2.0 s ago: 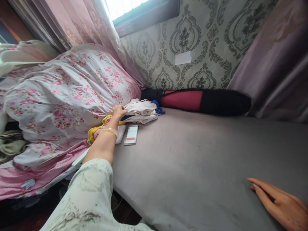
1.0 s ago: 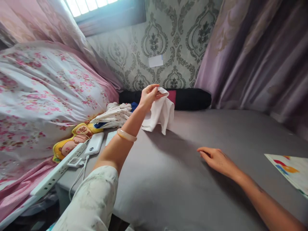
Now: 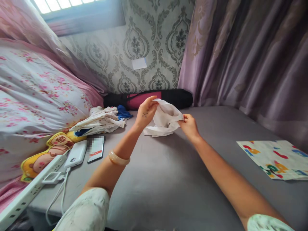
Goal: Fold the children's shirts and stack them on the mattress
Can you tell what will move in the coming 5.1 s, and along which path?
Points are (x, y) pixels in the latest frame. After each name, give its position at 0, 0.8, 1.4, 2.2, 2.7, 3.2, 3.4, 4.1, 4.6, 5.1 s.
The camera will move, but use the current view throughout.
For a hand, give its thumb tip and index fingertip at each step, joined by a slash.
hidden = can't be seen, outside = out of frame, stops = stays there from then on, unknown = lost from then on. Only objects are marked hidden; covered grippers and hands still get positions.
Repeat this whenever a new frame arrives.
white long-sleeved child's shirt: (164, 119) (189, 137) (190, 139) (173, 120) (178, 106) (169, 104) (170, 107) (172, 110) (174, 129) (173, 163)
left hand: (159, 107)/(159, 98) (163, 119)/(162, 123) (162, 130)/(161, 123) (143, 93)/(141, 94) (147, 84)/(145, 85) (151, 82)/(150, 85) (151, 83)/(149, 86) (147, 85)/(149, 87) (131, 91)/(132, 87) (151, 121)/(150, 124)
right hand: (177, 119)/(180, 117) (199, 115)/(196, 117) (203, 121)/(202, 123) (200, 98)/(200, 100) (195, 79)/(195, 81) (198, 81)/(197, 84) (198, 82)/(197, 82) (198, 82)/(198, 86) (223, 88)/(217, 89) (190, 122)/(191, 123)

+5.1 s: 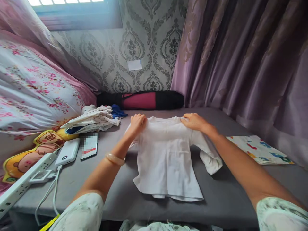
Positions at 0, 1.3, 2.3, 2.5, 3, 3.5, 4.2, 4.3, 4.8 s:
white long-sleeved child's shirt: (166, 156) (162, 144) (162, 142) (165, 143) (164, 141) (161, 140) stops
left hand: (146, 119)/(145, 121) (148, 119)/(148, 121) (162, 121)/(162, 120) (171, 124)/(173, 124) (173, 125)/(177, 123) (180, 129)/(178, 123) stops
right hand: (182, 119)/(182, 120) (172, 120)/(173, 121) (188, 120)/(188, 123) (196, 133)/(200, 137) (203, 138)/(199, 135) (211, 137)/(205, 136) (210, 134)/(210, 134) (211, 131)/(210, 131) (213, 133)/(211, 131)

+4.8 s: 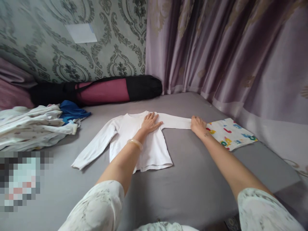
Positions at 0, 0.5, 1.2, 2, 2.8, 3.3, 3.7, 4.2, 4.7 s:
left hand: (162, 123)/(158, 115) (158, 123)/(158, 115) (158, 126)/(155, 119) (85, 152)/(83, 149) (75, 149)/(70, 152) (64, 139)/(65, 138) (64, 139)/(56, 139) (95, 155)/(95, 158) (114, 174)/(110, 160)
right hand: (194, 121)/(192, 119) (156, 119)/(158, 115) (181, 122)/(182, 118) (140, 118)/(144, 113) (118, 123)/(116, 121) (108, 128)/(114, 120) (108, 128)/(113, 120) (146, 127)/(143, 125) (170, 154)/(167, 152)

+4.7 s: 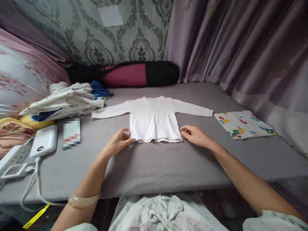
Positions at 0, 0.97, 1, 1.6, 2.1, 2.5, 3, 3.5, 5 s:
left hand: (135, 138)/(131, 131) (133, 137)/(137, 134) (132, 136)/(137, 134) (124, 139)/(131, 141) (150, 122)/(156, 123) (168, 117)/(171, 115) (180, 126)/(175, 117) (183, 129)/(179, 119) (171, 107)/(173, 106)
right hand: (182, 133)/(180, 132) (183, 137)/(172, 135) (183, 137)/(172, 135) (186, 137)/(182, 141) (181, 114)/(177, 113) (180, 112)/(176, 112) (179, 109)/(175, 110) (157, 106)/(160, 100) (208, 112)/(207, 111)

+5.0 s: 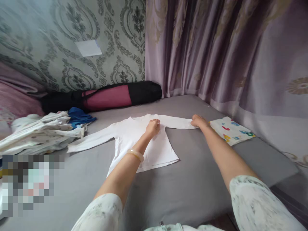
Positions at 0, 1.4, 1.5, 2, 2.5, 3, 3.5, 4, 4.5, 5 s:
left hand: (158, 124)/(160, 123) (163, 125)/(159, 115) (156, 120)/(153, 115) (134, 120)/(135, 123) unknown
right hand: (193, 123)/(192, 122) (167, 102)/(167, 101) (165, 102)/(166, 102) (145, 112)/(146, 114) (145, 110)/(144, 113) (151, 116)/(148, 115) (137, 127)/(138, 121) (138, 133)/(135, 122) (145, 125)/(148, 119) (151, 122)/(156, 116)

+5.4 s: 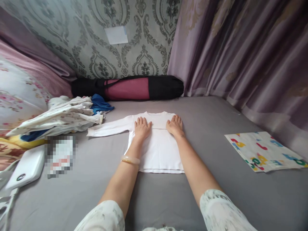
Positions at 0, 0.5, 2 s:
left hand: (150, 122)/(144, 118) (154, 125)/(150, 120) (121, 128)/(122, 131)
right hand: (169, 120)/(175, 116) (158, 123)/(159, 118) (153, 125)/(152, 123)

